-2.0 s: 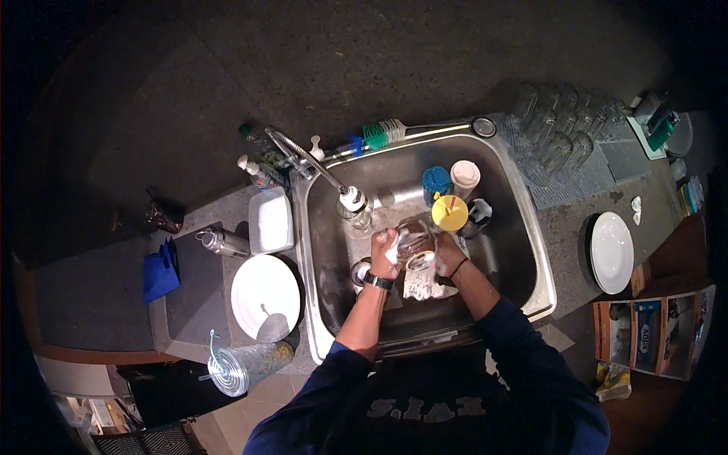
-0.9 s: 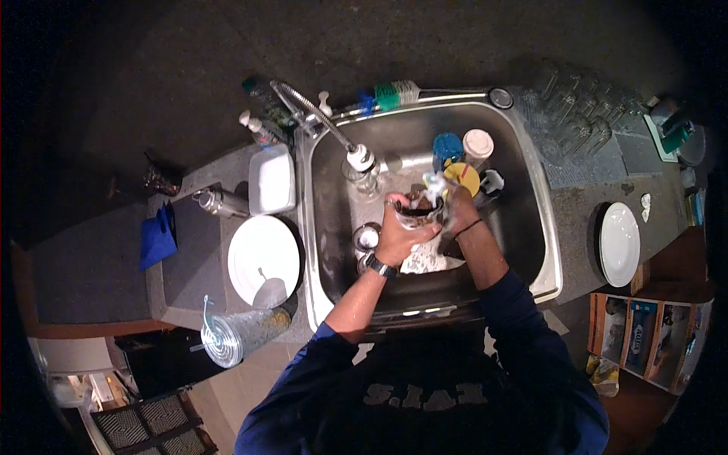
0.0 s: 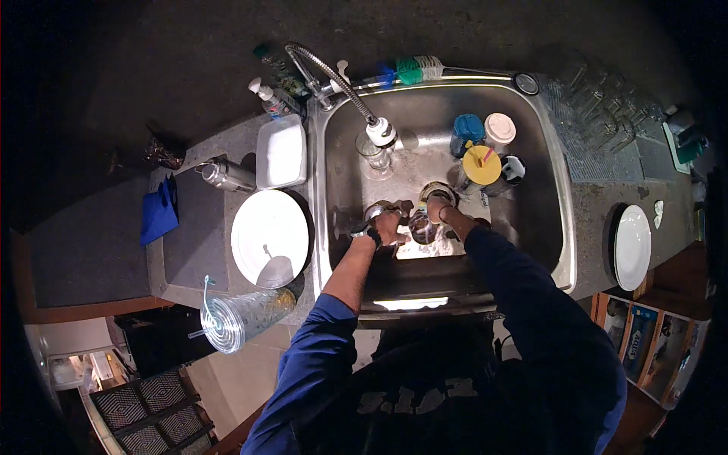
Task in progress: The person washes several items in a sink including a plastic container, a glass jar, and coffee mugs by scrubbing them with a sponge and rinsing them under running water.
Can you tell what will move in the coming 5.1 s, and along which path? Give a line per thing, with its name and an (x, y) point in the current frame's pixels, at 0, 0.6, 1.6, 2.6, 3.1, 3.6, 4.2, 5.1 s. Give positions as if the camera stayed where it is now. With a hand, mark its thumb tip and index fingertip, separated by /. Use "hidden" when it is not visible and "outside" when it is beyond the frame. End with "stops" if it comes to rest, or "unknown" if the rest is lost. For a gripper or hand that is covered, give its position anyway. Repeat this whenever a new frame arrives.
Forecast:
yellow-green sponge: (454, 198) (452, 214) (469, 176) (287, 149) (315, 147) (353, 147) (437, 217) (426, 198)
brown glass mug: (395, 231) (414, 249) stops
brown glass mug: (423, 229) (440, 225) (441, 173) (416, 220) (401, 228) (379, 189) (428, 193) (425, 193)
left hand: (407, 240)/(403, 212) (443, 225)/(439, 223) (439, 182)/(429, 181) (389, 190)/(402, 181) (382, 199)/(386, 181) (354, 181)/(381, 173) (405, 175)/(423, 173) (407, 174)/(415, 172)
right hand: (432, 216)/(433, 214) (461, 223)/(463, 221) (472, 186)/(479, 169) (293, 149)/(296, 146) (290, 144)/(294, 144) (353, 149)/(349, 138) (438, 229)/(429, 207) (414, 228)/(415, 208)

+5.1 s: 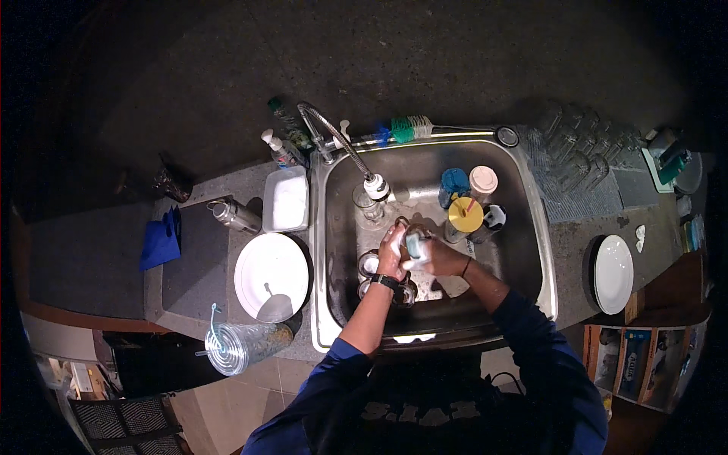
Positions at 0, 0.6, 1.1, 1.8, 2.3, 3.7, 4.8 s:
yellow-green sponge: (414, 245) (417, 240) (415, 236) (417, 246) (415, 246) (449, 231) (454, 217)
brown glass mug: (414, 241) (414, 242) (413, 243) (416, 240) (413, 244) (433, 241) (435, 242)
left hand: (398, 224)/(404, 222) (402, 224)/(409, 226) (401, 225)/(407, 226) (400, 221)/(401, 222) (411, 222)/(419, 227) (415, 222)/(432, 218) (417, 223)/(426, 230)
right hand: (403, 272)/(405, 254) (408, 278)/(417, 258) (411, 278)/(411, 258) (409, 267)/(407, 247) (434, 265)/(420, 258) (437, 241)/(439, 225) (441, 234)/(447, 218)

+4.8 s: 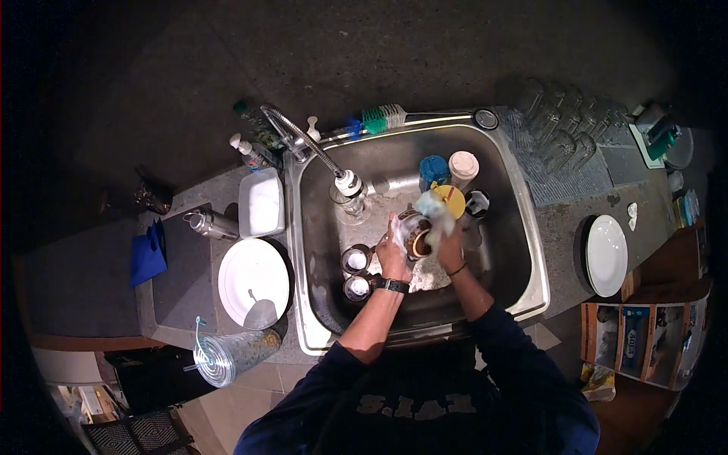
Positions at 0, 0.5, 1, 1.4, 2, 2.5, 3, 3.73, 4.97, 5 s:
yellow-green sponge: (432, 208) (407, 226) (404, 228) (419, 213) (429, 242) (435, 268) (415, 215) (444, 226) (472, 255) (467, 248)
brown glass mug: (415, 235) (409, 242) (402, 244) (401, 232) (400, 227) (406, 250) (380, 236) (382, 253) (375, 258) (375, 258)
clear glass jar: (348, 200) (348, 200) (348, 200) (348, 200) (348, 200) (348, 200) (348, 200) (348, 200) (359, 208) (363, 208)
left hand: (394, 217)/(405, 223) (389, 223)/(403, 223) (379, 232)/(397, 225) (377, 219)/(394, 216) (374, 221)/(396, 213) (397, 230)/(396, 233) (404, 247)/(397, 218) (392, 272)/(386, 241) (354, 195)/(364, 192) (358, 198)/(365, 196)
right hand: (421, 227)/(425, 209) (411, 245)/(407, 227) (410, 248)/(403, 237) (414, 228)/(417, 217) (418, 249)/(422, 233) (425, 245)/(408, 245) (411, 228)/(410, 208) (436, 239)/(441, 224) (476, 257)/(478, 245) (467, 250)/(470, 238)

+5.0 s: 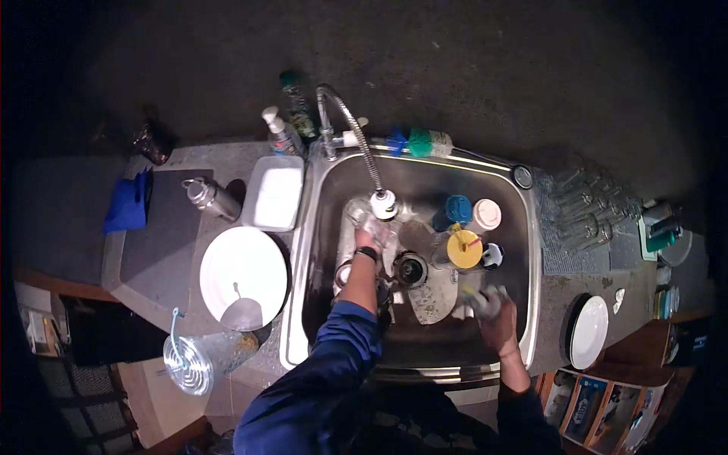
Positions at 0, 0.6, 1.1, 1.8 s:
yellow-green sponge: (478, 299) (437, 278) (406, 246) (417, 236)
clear glass jar: (374, 225) (398, 242) (405, 248) (432, 265)
left hand: (369, 211)/(375, 211) (403, 235)/(411, 234) (402, 233)/(414, 232) (421, 239)/(435, 231)
right hand: (478, 301)/(483, 290) (415, 273)/(413, 259) (402, 267)/(400, 244) (419, 266)/(428, 243)

